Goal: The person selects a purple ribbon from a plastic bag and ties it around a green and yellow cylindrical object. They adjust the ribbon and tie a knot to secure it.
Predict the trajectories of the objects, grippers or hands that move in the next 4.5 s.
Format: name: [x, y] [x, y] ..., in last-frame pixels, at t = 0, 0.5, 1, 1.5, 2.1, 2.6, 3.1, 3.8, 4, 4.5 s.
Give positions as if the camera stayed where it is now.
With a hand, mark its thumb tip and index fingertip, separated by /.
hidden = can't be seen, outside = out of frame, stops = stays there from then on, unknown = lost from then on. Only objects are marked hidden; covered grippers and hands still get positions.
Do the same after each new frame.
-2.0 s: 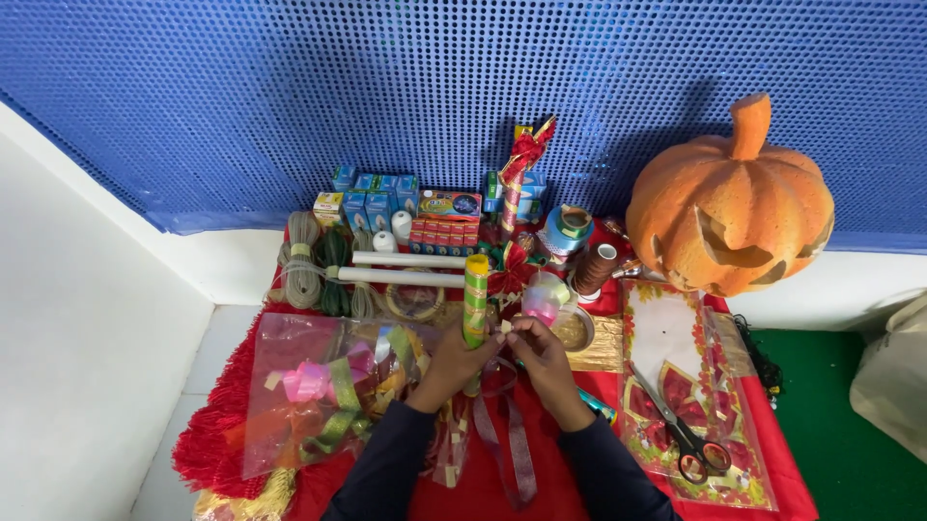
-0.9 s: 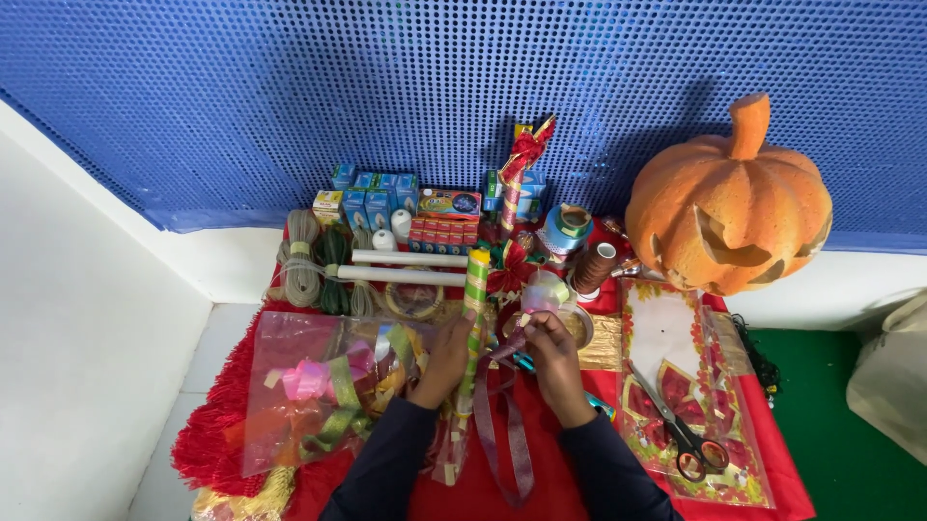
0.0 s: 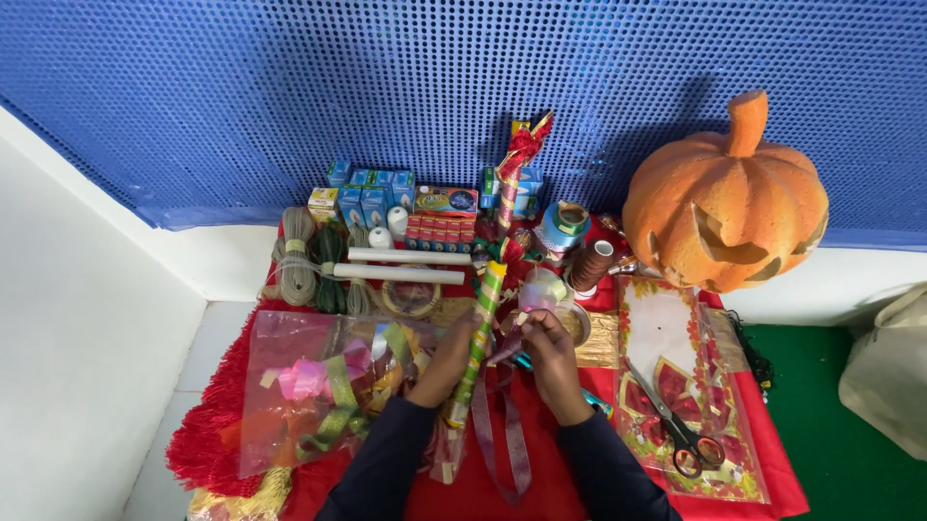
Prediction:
green and yellow striped tube: [477, 347] [484, 354] [478, 366] [481, 370] stops
left hand: [481, 314]/[497, 328] [497, 319]/[506, 321] [483, 326]/[495, 309] [497, 335]/[507, 319] [500, 344]/[513, 325] [495, 344]/[512, 324] [490, 340]/[504, 324] [500, 346]/[513, 333] [499, 343]/[511, 334] [513, 354]/[503, 340]
right hand: [522, 325]/[523, 324] [525, 323]/[525, 321] [535, 319]/[538, 318] [550, 308]/[550, 299] [538, 315]/[537, 310] [540, 315]/[534, 311] [559, 316]/[562, 291] [548, 318]/[543, 298] [551, 311]/[544, 297] [548, 310]/[556, 294]

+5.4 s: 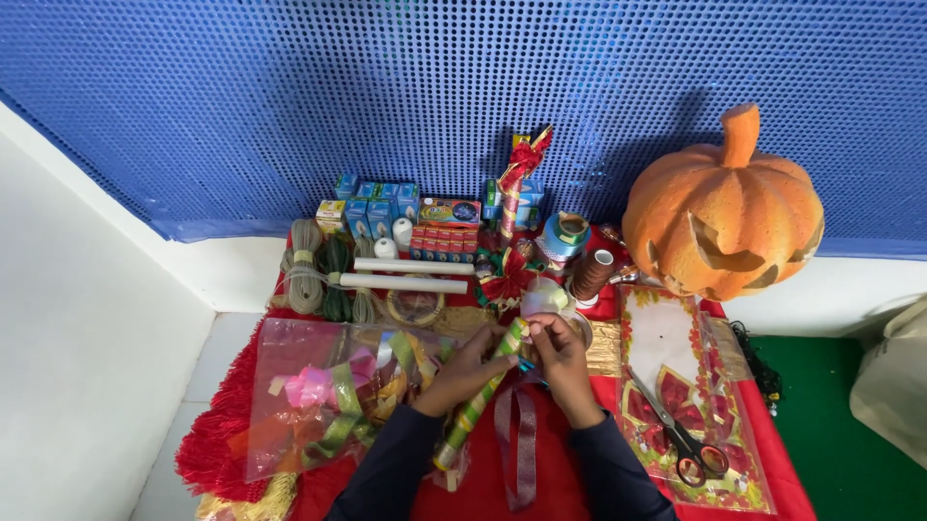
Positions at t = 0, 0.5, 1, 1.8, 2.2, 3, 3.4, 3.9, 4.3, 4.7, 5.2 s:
green and yellow striped tube: [481, 392] [471, 406] [473, 401] [472, 395] [474, 392] [473, 396] [472, 397] [467, 403] stops
left hand: [519, 355]/[513, 337] [516, 348]/[504, 322] [515, 344]/[502, 317] [506, 331]/[509, 325] [502, 328]/[511, 324] [509, 335]/[517, 325] [508, 334]/[516, 325] [513, 337]/[516, 331] [505, 327]/[507, 347] [506, 324]/[504, 342] [514, 331]/[510, 331]
right hand: [534, 325]/[526, 322] [520, 331]/[510, 330] [525, 331]/[518, 327] [512, 342]/[517, 316] [516, 339]/[523, 311] [519, 334]/[517, 320] [514, 337]/[512, 322] [509, 339]/[508, 324] [507, 340]/[507, 319] [516, 338]/[515, 319] [513, 335]/[511, 324]

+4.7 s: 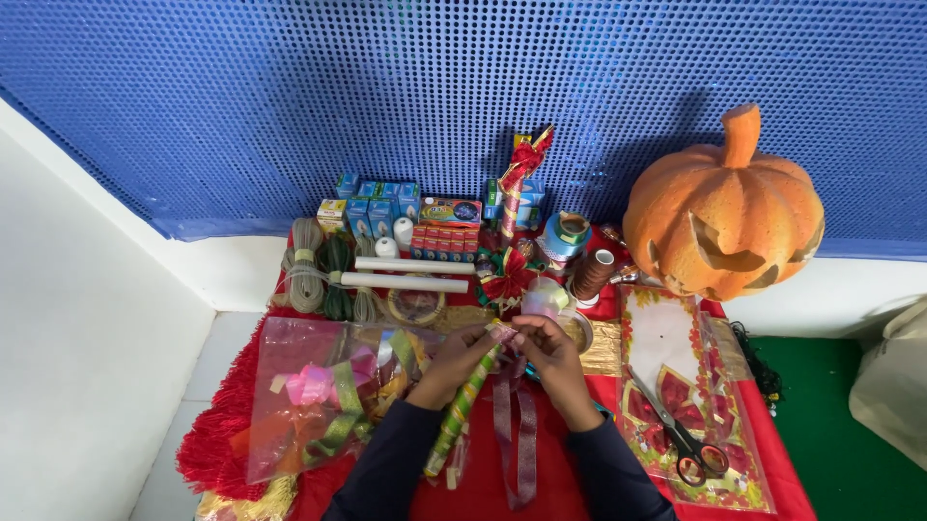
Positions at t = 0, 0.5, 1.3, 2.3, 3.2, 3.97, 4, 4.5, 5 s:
left hand: [506, 323]/[504, 341] [514, 331]/[511, 331] [506, 333]/[504, 336] [505, 332]/[499, 318] [498, 335]/[511, 332] [500, 328]/[501, 324] stops
right hand: [516, 338]/[515, 318] [513, 334]/[511, 324] [518, 333]/[513, 325] [529, 330]/[525, 320] [538, 326]/[539, 314] [510, 335]/[507, 321] [509, 335]/[507, 320] [514, 331]/[510, 323] [521, 331]/[519, 327]

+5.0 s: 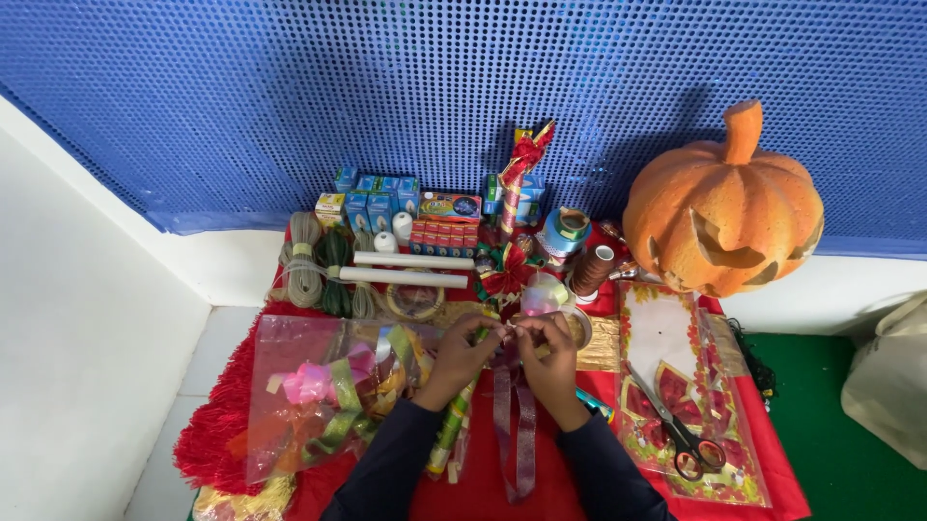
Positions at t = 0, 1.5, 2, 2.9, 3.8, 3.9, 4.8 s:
right hand: [520, 327]/[518, 323] [550, 313]/[550, 307] [553, 316]/[552, 313] [699, 416]/[697, 408] [559, 306]/[550, 300] [541, 316]/[531, 314] [502, 339]/[505, 335]

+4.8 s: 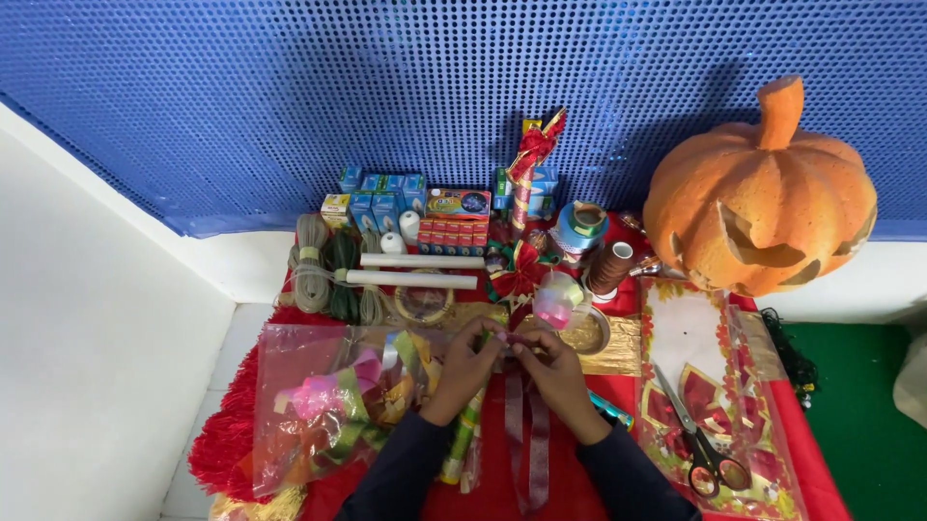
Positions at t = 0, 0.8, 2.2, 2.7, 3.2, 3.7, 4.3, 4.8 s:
left hand: [498, 335]/[506, 331] [506, 351]/[488, 300] [517, 347]/[514, 334] [515, 349]/[513, 338] [512, 349]/[514, 340] [513, 354]/[516, 341] stops
right hand: [508, 345]/[511, 341] [526, 340]/[528, 319] [529, 341]/[527, 326] [537, 332]/[531, 324] [539, 328]/[539, 326] [551, 342]/[548, 355] [540, 335]/[536, 344] [535, 331]/[535, 334]

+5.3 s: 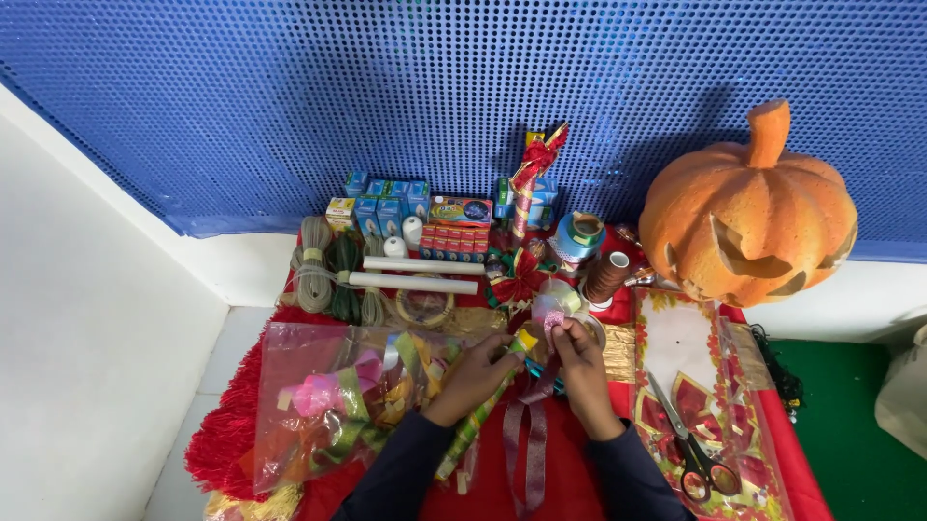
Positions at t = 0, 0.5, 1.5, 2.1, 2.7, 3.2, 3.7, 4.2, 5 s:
green and yellow striped tube: [484, 404] [485, 407] [481, 405] [483, 405] [443, 352] [451, 318] [452, 316] [462, 311] [512, 320]
left hand: [519, 354]/[515, 344] [508, 345]/[512, 336] [505, 345]/[518, 334] [525, 342]/[528, 336] [416, 298]/[423, 283] [406, 297]/[397, 276] [408, 295]/[399, 277] [413, 298]/[404, 281] [490, 329]/[486, 306]
right hand: [558, 326]/[549, 332] [552, 332]/[547, 324] [548, 335]/[543, 326] [551, 332]/[546, 324] [593, 320]/[592, 310] [591, 320]/[590, 311] [585, 321]/[585, 310] [578, 322]/[577, 312] [567, 336]/[570, 325]

